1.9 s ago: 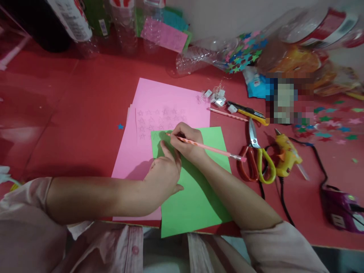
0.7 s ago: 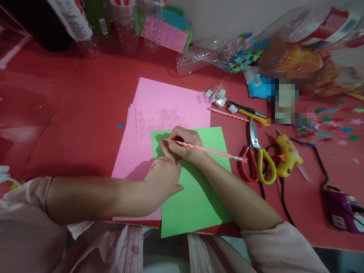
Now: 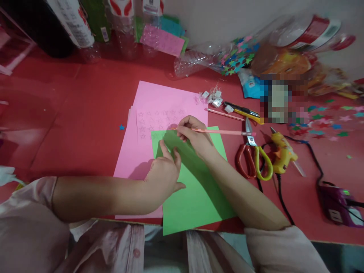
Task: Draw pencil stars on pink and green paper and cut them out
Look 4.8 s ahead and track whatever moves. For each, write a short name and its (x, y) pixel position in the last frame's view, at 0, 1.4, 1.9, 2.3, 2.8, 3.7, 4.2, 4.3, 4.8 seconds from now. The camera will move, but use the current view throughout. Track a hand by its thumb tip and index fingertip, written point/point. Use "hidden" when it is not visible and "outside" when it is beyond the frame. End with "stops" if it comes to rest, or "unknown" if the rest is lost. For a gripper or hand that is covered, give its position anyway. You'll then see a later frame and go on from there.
pink pencil with eraser: (213, 131) (212, 137) (212, 138) (211, 137) (215, 137) (210, 141) (212, 141) (213, 141) (215, 142)
right hand: (177, 128)/(181, 128) (179, 136)/(180, 137) (178, 135)/(181, 137) (179, 131)/(183, 134) (183, 135)/(186, 137) (175, 134)/(179, 137) (179, 134)/(183, 136) stops

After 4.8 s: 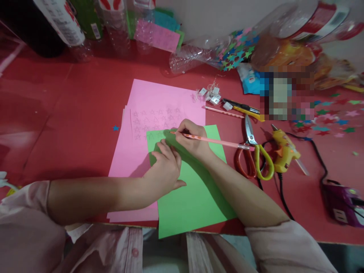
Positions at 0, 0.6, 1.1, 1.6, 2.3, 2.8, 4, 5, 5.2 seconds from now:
pink pencil with eraser: (212, 141) (209, 142) (215, 136) (222, 137) (205, 134) (203, 138) (197, 135) (201, 135) (201, 135)
green paper sheet: (190, 180) (190, 180) (190, 180) (189, 182) (175, 184) stops
left hand: (182, 181)/(171, 148) (181, 181)/(171, 146) (183, 181)/(174, 147) (179, 179)/(179, 148) (175, 196)/(180, 160) (158, 187)/(164, 152) (165, 192)/(165, 153) stops
right hand: (177, 133)/(181, 136) (173, 137)/(177, 140) (179, 127)/(182, 130) (189, 124)/(185, 126) (165, 134)/(164, 133) (165, 137)/(166, 136) (162, 136)/(166, 139) (165, 137)/(169, 139) (165, 137)/(170, 139)

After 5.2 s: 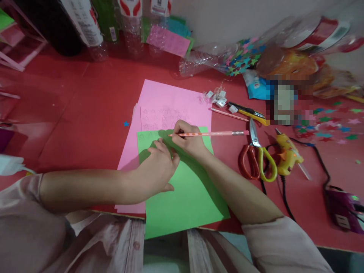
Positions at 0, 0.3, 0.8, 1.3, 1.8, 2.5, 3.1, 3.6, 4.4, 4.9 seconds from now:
pink pencil with eraser: (209, 134) (204, 136) (200, 139) (205, 139) (205, 139) (203, 140) (218, 122) (228, 107) (206, 134) (204, 134)
green paper sheet: (180, 179) (180, 179) (180, 179) (180, 179) (180, 179) (180, 179) (184, 172) (199, 164) stops
left hand: (170, 187)/(171, 150) (170, 187)/(171, 149) (170, 187)/(171, 148) (170, 188)/(170, 150) (170, 186)/(171, 151) (170, 187)/(171, 150) (177, 176)/(177, 142) (181, 182)/(191, 155) (160, 123)/(165, 108) (158, 125)/(163, 122)
right hand: (173, 135)/(178, 137) (170, 135)/(174, 137) (167, 135)/(172, 137) (172, 134)/(176, 136) (171, 135)/(175, 137) (168, 138)/(173, 140) (183, 123)/(187, 124) (191, 112)/(195, 111) (172, 133)/(173, 131) (170, 134)/(173, 136)

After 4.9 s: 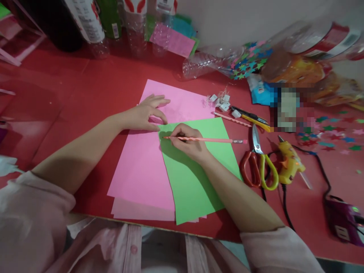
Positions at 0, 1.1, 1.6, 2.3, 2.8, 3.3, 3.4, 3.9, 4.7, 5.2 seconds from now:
pink pencil with eraser: (206, 140) (205, 139) (205, 141) (210, 140) (202, 145) (203, 146) (204, 147) (208, 147) (207, 144) (215, 139)
right hand: (171, 138)/(174, 140) (170, 136)/(173, 139) (171, 136)/(174, 139) (175, 140)/(178, 141) (169, 139)/(171, 142) (170, 138)/(174, 142) (172, 138)/(174, 142) (173, 138)/(177, 142) (171, 140)/(174, 143) (180, 138)/(182, 138)

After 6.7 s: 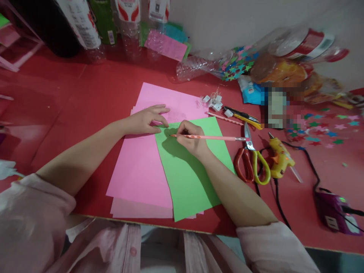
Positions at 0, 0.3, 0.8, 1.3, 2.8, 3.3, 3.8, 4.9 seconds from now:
pink pencil with eraser: (211, 137) (213, 137) (208, 139) (204, 142) (207, 144) (213, 133) (229, 130) (211, 136)
right hand: (178, 135)/(182, 137) (179, 137)/(184, 137) (176, 137)/(179, 138) (173, 137)/(176, 139) (175, 140)/(178, 141) (178, 133)/(181, 133) (186, 130)/(192, 128) (181, 136)/(182, 137)

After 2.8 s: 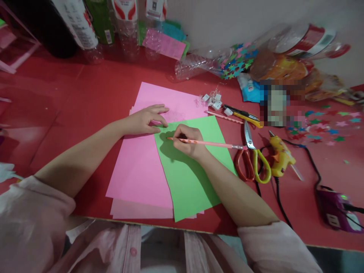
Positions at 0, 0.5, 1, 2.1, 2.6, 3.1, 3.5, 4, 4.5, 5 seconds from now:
pink pencil with eraser: (207, 143) (212, 132) (229, 129) (211, 135) (210, 135) (209, 136) (213, 136) (211, 138) (209, 139) (206, 141)
right hand: (175, 139)/(177, 141) (177, 132)/(180, 133) (185, 129)/(191, 127) (180, 135)/(182, 136) (179, 134)/(181, 136) (178, 131)/(182, 133) (180, 133)/(184, 134) unknown

